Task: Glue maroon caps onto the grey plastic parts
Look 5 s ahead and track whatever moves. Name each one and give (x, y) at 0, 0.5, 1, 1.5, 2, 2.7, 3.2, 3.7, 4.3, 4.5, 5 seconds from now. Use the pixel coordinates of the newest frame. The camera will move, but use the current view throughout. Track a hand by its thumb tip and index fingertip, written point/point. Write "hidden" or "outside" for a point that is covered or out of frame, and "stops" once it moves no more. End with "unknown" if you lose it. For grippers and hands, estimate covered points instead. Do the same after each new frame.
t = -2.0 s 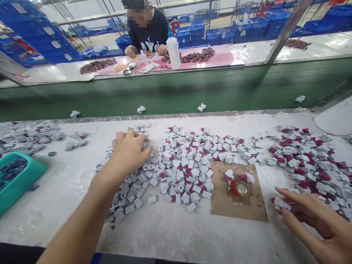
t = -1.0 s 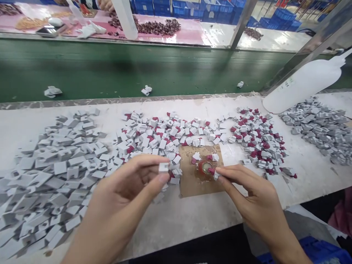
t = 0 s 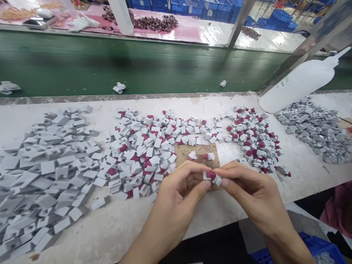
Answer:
grey part with maroon cap: (215, 177) (175, 129) (193, 85) (36, 93) stops
grey part with maroon cap: (223, 84) (223, 84) (210, 84) (236, 119) (216, 211) (208, 178) (207, 179) (213, 183) (212, 180) (211, 177) (182, 83)
grey part with maroon cap: hidden hidden hidden hidden hidden (244, 91) (244, 91) (244, 91) (244, 91) (244, 91) (220, 88)
small grey plastic block: (206, 176) (169, 130) (191, 85) (34, 95) stops
small grey plastic block: hidden hidden hidden hidden (149, 196) (136, 215) (152, 218) (196, 179) (202, 179) (199, 177) (178, 84)
left hand: (215, 177)/(218, 175) (179, 129)/(179, 128) (194, 86)/(187, 83) (214, 127)/(220, 128) (144, 210)/(149, 201) (130, 230)/(134, 218) (144, 228)/(155, 212) (199, 179)/(203, 175) (203, 178)/(211, 174) (201, 179)/(208, 174) (187, 79)/(180, 79)
right hand: (216, 178)/(213, 173) (218, 95)/(210, 85) (204, 89)/(203, 84) (227, 130)/(222, 124) (223, 211)/(217, 199) (218, 179)/(213, 174) (216, 179)/(211, 175) (220, 176)/(215, 168) (212, 178)/(206, 173) (211, 178)/(202, 170) (213, 85)/(218, 81)

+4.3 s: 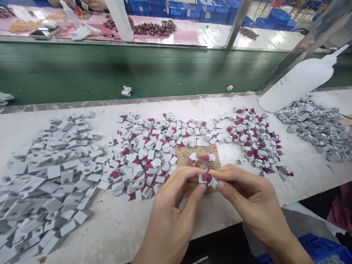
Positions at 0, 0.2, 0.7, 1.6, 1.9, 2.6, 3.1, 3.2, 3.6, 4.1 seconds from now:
grey part with maroon cap: (211, 180) (209, 177) (181, 86) (153, 77) stops
grey part with maroon cap: (229, 88) (229, 88) (218, 89) (215, 127) (180, 215) (216, 188) (212, 174) (209, 174) (204, 174) (206, 183)
small grey plastic block: (202, 179) (199, 177) (178, 86) (154, 81) stops
small grey plastic block: hidden hidden hidden hidden hidden (104, 191) (148, 217) (158, 223) (169, 222) (204, 179)
left hand: (204, 179)/(211, 174) (201, 180)/(208, 174) (186, 81)/(179, 82) (211, 130)/(216, 128) (187, 203)/(194, 200) (100, 192)/(106, 191) unknown
right hand: (212, 178)/(206, 173) (211, 178)/(202, 171) (212, 86)/(217, 81) (209, 137)/(205, 124) (193, 213)/(190, 190) (222, 194)/(223, 181) (222, 178)/(220, 169) (220, 179)/(218, 170) (215, 177)/(210, 172) (224, 181)/(223, 174)

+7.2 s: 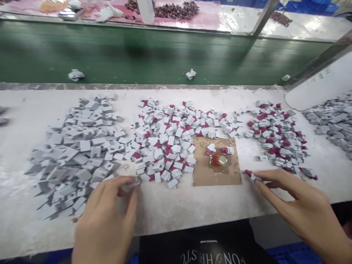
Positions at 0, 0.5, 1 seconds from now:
grey part with maroon cap: (252, 175) (236, 164) (247, 159)
small grey plastic block: (134, 182) (159, 179) (190, 175)
right hand: (258, 184)/(254, 176) (237, 169)/(233, 164) (248, 164)/(248, 154)

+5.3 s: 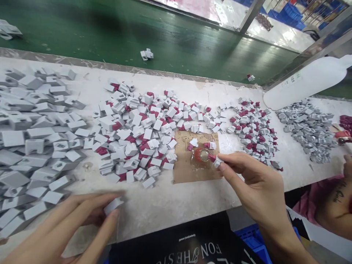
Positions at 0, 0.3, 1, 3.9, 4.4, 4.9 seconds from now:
grey part with maroon cap: (216, 161) (218, 169) (203, 179) (172, 56) stops
grey part with maroon cap: (251, 77) (251, 77) (251, 77) (231, 164) (216, 162) (218, 161)
small grey plastic block: hidden hidden (201, 174) (169, 57) stops
small grey plastic block: hidden hidden hidden hidden (171, 205) (183, 204)
right hand: (220, 163)/(215, 160) (224, 167)/(221, 161) (209, 176)/(206, 171) (231, 166)/(225, 160) (216, 165)/(212, 158) (219, 164)/(214, 158)

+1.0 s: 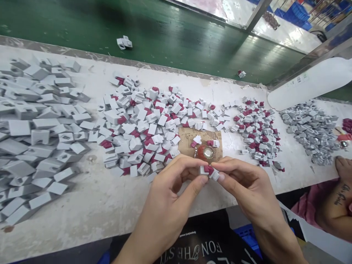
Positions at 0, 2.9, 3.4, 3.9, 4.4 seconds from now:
grey part with maroon cap: (212, 172) (180, 50) stops
grey part with maroon cap: (241, 74) (236, 161) (222, 158) (224, 157) (233, 162)
small grey plastic block: (204, 170) (177, 51) stops
small grey plastic block: hidden hidden (175, 199) (188, 198) (213, 159)
right hand: (213, 172)/(211, 167) (234, 164)/(229, 158) (219, 162)/(216, 155) (223, 161)/(218, 154) (229, 163)/(226, 157)

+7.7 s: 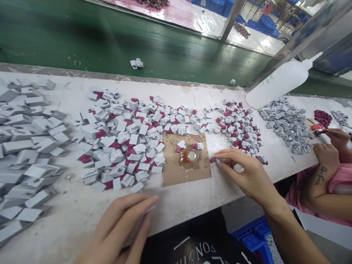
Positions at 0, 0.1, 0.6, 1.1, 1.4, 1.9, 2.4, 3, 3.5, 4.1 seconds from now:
grey part with maroon cap: (215, 160) (215, 160) (201, 161) (197, 162) (201, 164) (195, 167) (193, 171) (160, 60) (131, 60) (131, 60)
grey part with maroon cap: (232, 82) (232, 82) (232, 82) (232, 82) (232, 82) (232, 82) (232, 82) (209, 80) (197, 79) (227, 159)
small grey plastic block: (150, 208) (152, 207) (160, 197) (170, 185) (188, 162) (191, 164) (188, 169) (157, 61) (128, 61) (128, 61)
small grey plastic block: hidden hidden hidden hidden hidden hidden hidden hidden (40, 180) (66, 195)
left hand: (143, 216)/(153, 202) (152, 209)/(163, 196) (156, 217)/(164, 204) (172, 188)/(172, 182) (198, 162)/(198, 158) (201, 163)/(202, 159) (197, 173)/(202, 163) (157, 191)/(159, 174) (49, 187)/(36, 170) (62, 204)/(67, 189)
right hand: (219, 162)/(214, 160) (217, 163)/(214, 160) (209, 163)/(204, 160) (206, 163)/(202, 160) (213, 162)/(212, 157) (208, 166)/(207, 161) (203, 172)/(201, 171) (174, 72)/(172, 67) (190, 79)/(194, 81) (221, 164)/(219, 159)

